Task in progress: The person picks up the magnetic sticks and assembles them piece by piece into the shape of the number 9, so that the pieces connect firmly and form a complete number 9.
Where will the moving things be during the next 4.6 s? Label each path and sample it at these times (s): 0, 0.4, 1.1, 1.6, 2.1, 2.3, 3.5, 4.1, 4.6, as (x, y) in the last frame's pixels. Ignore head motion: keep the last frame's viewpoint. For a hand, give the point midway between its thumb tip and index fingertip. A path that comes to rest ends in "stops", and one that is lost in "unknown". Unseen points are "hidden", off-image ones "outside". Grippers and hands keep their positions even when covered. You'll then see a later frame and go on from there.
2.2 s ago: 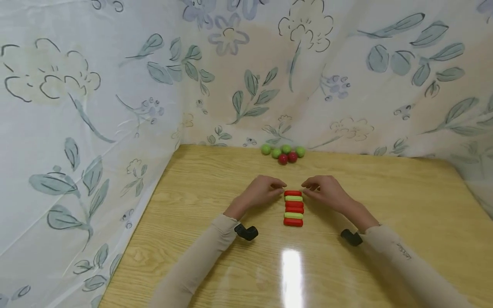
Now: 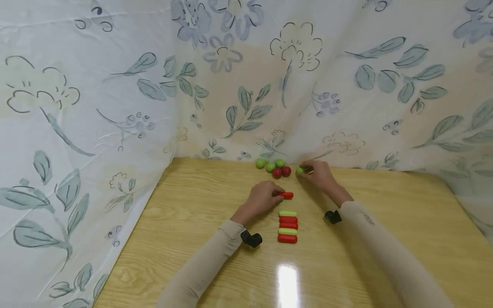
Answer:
green magnetic ball: (300, 171) (303, 188) (300, 192) (301, 192) (302, 194) (302, 194) (301, 193) (300, 190) (300, 188)
dark red magnetic ball: (277, 173) (277, 173) (277, 173) (277, 173) (278, 173) (278, 173) (274, 186) stops
left hand: (287, 197) (287, 194) (288, 193) (283, 179) (282, 173) (282, 174) (276, 188) stops
right hand: (302, 171) (304, 188) (301, 193) (301, 193) (302, 195) (302, 195) (302, 194) (301, 190) (301, 188)

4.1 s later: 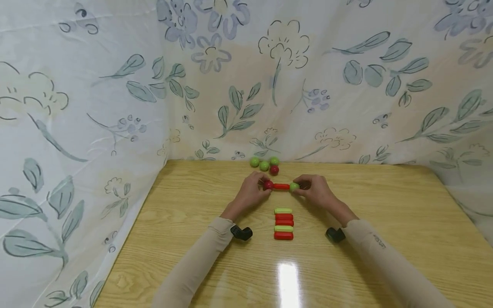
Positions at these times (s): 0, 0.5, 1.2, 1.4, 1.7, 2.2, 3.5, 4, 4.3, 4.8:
yellow-green magnetic stick: (283, 210) (283, 210) (283, 210) (285, 209) (284, 208) (273, 202) (266, 195) (258, 196) (252, 196) (250, 197)
green magnetic ball: (294, 187) (294, 184) (295, 184) (295, 183) (295, 183) (294, 183) (293, 183) (279, 184) stops
dark red magnetic ball: (273, 170) (273, 170) (273, 170) (273, 170) (273, 170) (273, 170) (273, 170) (273, 170) (273, 170) (264, 163)
left hand: (272, 187) (271, 186) (287, 209) (286, 211) (286, 211) (275, 203) (268, 196) (261, 196) (255, 196) (252, 196)
right hand: (295, 187) (295, 185) (296, 184) (295, 184) (295, 184) (295, 184) (293, 185) (292, 172) (281, 168) (272, 168)

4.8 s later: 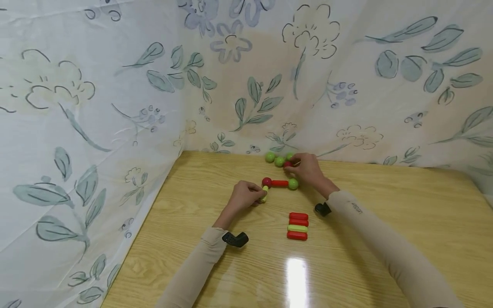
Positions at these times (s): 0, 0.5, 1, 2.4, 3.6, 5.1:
red magnetic stick: (280, 183) (280, 183) (280, 183) (306, 177) (299, 178) (299, 178)
yellow-green magnetic stick: (264, 194) (265, 194) (274, 191) (292, 186) (293, 186) (283, 189)
green magnetic ball: (293, 184) (293, 184) (293, 184) (320, 178) (312, 179) (312, 179)
dark red magnetic ball: (267, 181) (267, 181) (267, 181) (292, 176) (285, 177) (285, 177)
dark red magnetic ball: (288, 165) (299, 164) (319, 174) (292, 198) (290, 196) (285, 199)
left hand: (267, 194) (267, 193) (276, 191) (291, 185) (291, 197) (288, 198)
right hand: (289, 166) (300, 164) (321, 174) (294, 199) (292, 196) (301, 215)

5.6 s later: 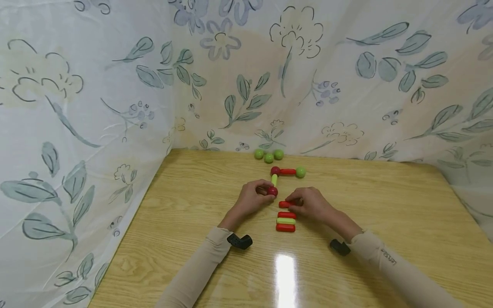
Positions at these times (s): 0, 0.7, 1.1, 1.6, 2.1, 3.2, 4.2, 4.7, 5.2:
red magnetic stick: (287, 204) (288, 193) (285, 193) (286, 193) (286, 194) (274, 197) stops
dark red magnetic ball: (273, 192) (272, 192) (273, 190) (258, 190) stops
green magnetic ball: (278, 154) (278, 154) (278, 154) (278, 154) (278, 154) (278, 154) (276, 154) (288, 151) (298, 155)
left hand: (276, 193) (276, 193) (276, 194) (272, 179) (282, 170) (270, 172) stops
right hand: (289, 206) (290, 195) (288, 195) (288, 196) (289, 196) (299, 163) (277, 155) (291, 152) (301, 156)

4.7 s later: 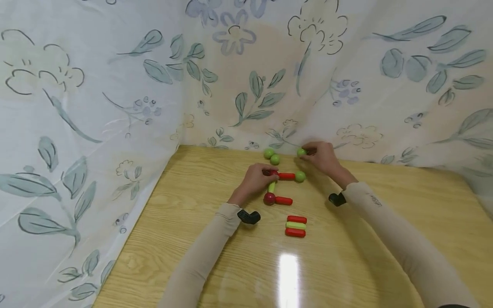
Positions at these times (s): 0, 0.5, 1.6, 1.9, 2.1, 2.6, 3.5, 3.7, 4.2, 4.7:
red magnetic stick: (297, 219) (297, 219) (297, 219) (297, 219) (297, 218) (296, 218) (307, 196) (304, 192) (302, 187) (301, 188)
green magnetic ball: (301, 153) (312, 158) (309, 162) stops
right hand: (303, 153) (313, 157) (312, 175) (301, 220) (300, 222) (298, 221) (309, 200) (307, 194) (305, 187) (304, 187)

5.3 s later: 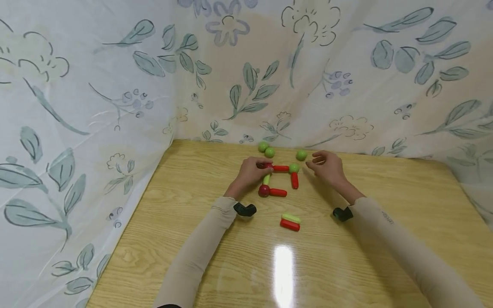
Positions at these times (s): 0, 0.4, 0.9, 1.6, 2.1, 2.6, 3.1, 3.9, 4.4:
green magnetic ball: (301, 155) (301, 154) (306, 158) (315, 185) (300, 195) (295, 193) stops
left hand: (275, 166) (275, 166) (272, 171) (273, 192) stops
right hand: (311, 160) (303, 153) (306, 157) (313, 183) (301, 195) (297, 193) (304, 179) (298, 176) (300, 176)

